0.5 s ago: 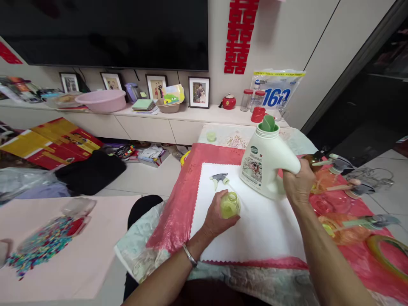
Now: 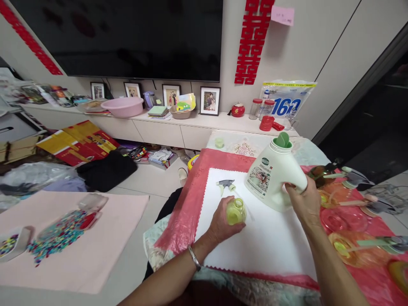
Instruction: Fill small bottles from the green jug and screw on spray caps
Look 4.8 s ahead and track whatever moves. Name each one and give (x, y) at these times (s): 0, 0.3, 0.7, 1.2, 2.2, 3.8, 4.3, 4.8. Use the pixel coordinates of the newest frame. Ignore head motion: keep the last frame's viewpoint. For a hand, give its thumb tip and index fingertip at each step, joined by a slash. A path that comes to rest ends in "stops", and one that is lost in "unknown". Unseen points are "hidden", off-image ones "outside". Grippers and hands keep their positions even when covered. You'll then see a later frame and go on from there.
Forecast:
small clear yellow bottle: (236, 212) (235, 212) (235, 212) (218, 206) (236, 209) (234, 212) stops
grey and green spray cap: (226, 184) (226, 184) (226, 184) (226, 185) (298, 179) (241, 196) stops
left hand: (244, 226)/(233, 198) (246, 227)/(233, 198) (245, 226)/(232, 198) (226, 214)/(216, 194) (246, 225)/(235, 196) (243, 220)/(234, 195) unknown
right hand: (288, 184)/(297, 175) (286, 191)/(296, 178) (264, 201)/(262, 198) (228, 190)/(232, 188) (289, 184)/(288, 175) (243, 200)/(240, 200) stops

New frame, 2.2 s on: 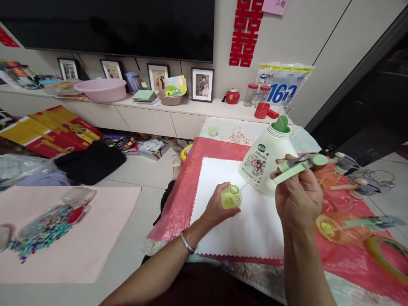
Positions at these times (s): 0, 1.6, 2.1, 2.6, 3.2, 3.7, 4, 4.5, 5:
grey and green spray cap: (298, 164) (236, 184) (234, 185) (235, 185) (232, 187) (233, 186) (233, 186) (232, 183) (233, 181)
right hand: (288, 170)/(287, 160) (239, 188)/(235, 188) (237, 188)/(234, 189) (237, 190)/(235, 189) (238, 194)/(235, 187) (239, 192)/(232, 187) (239, 190)/(230, 185) (236, 191)/(233, 185) (233, 192)/(234, 185)

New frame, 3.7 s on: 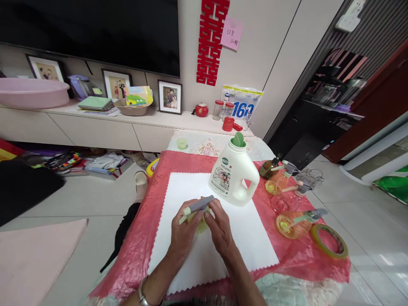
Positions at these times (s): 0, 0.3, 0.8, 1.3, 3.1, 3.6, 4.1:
right hand: (206, 210)/(198, 205) (205, 207)/(197, 203) (203, 208)/(201, 202) (200, 210)/(201, 202) (198, 213)/(197, 203) stops

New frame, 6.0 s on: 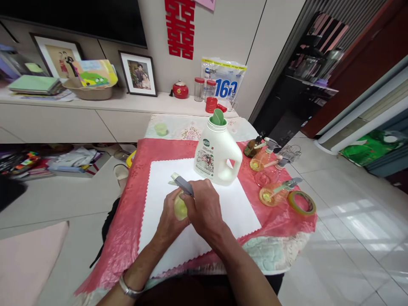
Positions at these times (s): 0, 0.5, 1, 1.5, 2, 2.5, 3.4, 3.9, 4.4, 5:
small clear yellow bottle: (182, 207) (191, 211) (188, 211) (225, 202) (246, 197) (243, 199) (247, 185) (246, 184) (245, 177) (247, 173)
grey and green spray cap: (183, 184) (196, 188) (192, 192) (239, 185) (259, 181) (262, 180) (266, 167) (262, 165) (259, 160) (260, 159)
left hand: (194, 210)/(179, 189) (197, 221)/(190, 193) (195, 221)/(188, 195) (197, 219)/(192, 196) (194, 217)/(194, 199) stops
right hand: (187, 195)/(188, 194) (199, 197)/(198, 194) (195, 207)/(194, 200) (234, 195)/(239, 195) (254, 191)/(265, 193) (254, 187)/(263, 180) (250, 179)/(269, 173) (244, 183)/(259, 178) (240, 176)/(255, 171) (240, 175)/(258, 170)

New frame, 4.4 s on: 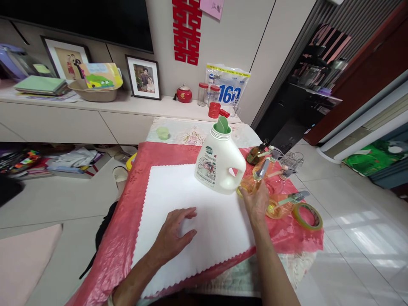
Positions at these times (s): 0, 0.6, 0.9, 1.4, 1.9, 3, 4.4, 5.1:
left hand: (191, 228)/(195, 210) (191, 229)/(195, 210) (191, 228)/(196, 211) (191, 226)/(197, 213) (180, 221)/(191, 215) (179, 222)/(193, 214) (181, 219)/(181, 197) (180, 220)/(181, 199)
right hand: (242, 185)/(258, 180) (242, 183)/(262, 179) (242, 185)/(261, 181) (223, 208)/(222, 201) (210, 213)/(206, 215) (203, 214)/(200, 218) (206, 215)/(211, 195) (206, 216)/(212, 195)

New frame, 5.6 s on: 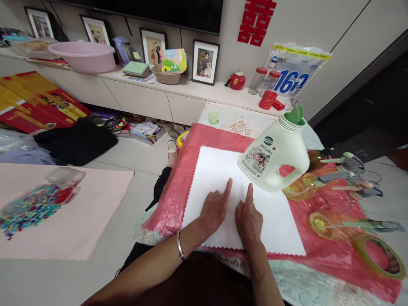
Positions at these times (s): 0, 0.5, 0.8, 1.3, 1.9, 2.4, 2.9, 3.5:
left hand: (221, 198)/(229, 180) (221, 199)/(229, 180) (220, 199)/(229, 179) (221, 198)/(229, 180) (221, 199)/(229, 179) (221, 200)/(231, 182) (223, 199)/(227, 201) (222, 200)/(226, 207)
right hand: (243, 204)/(252, 186) (243, 204)/(251, 186) (243, 204)/(251, 185) (243, 204)/(251, 185) (243, 204)/(251, 185) (242, 205)/(243, 189) (251, 200)/(247, 194) (288, 174)/(305, 165)

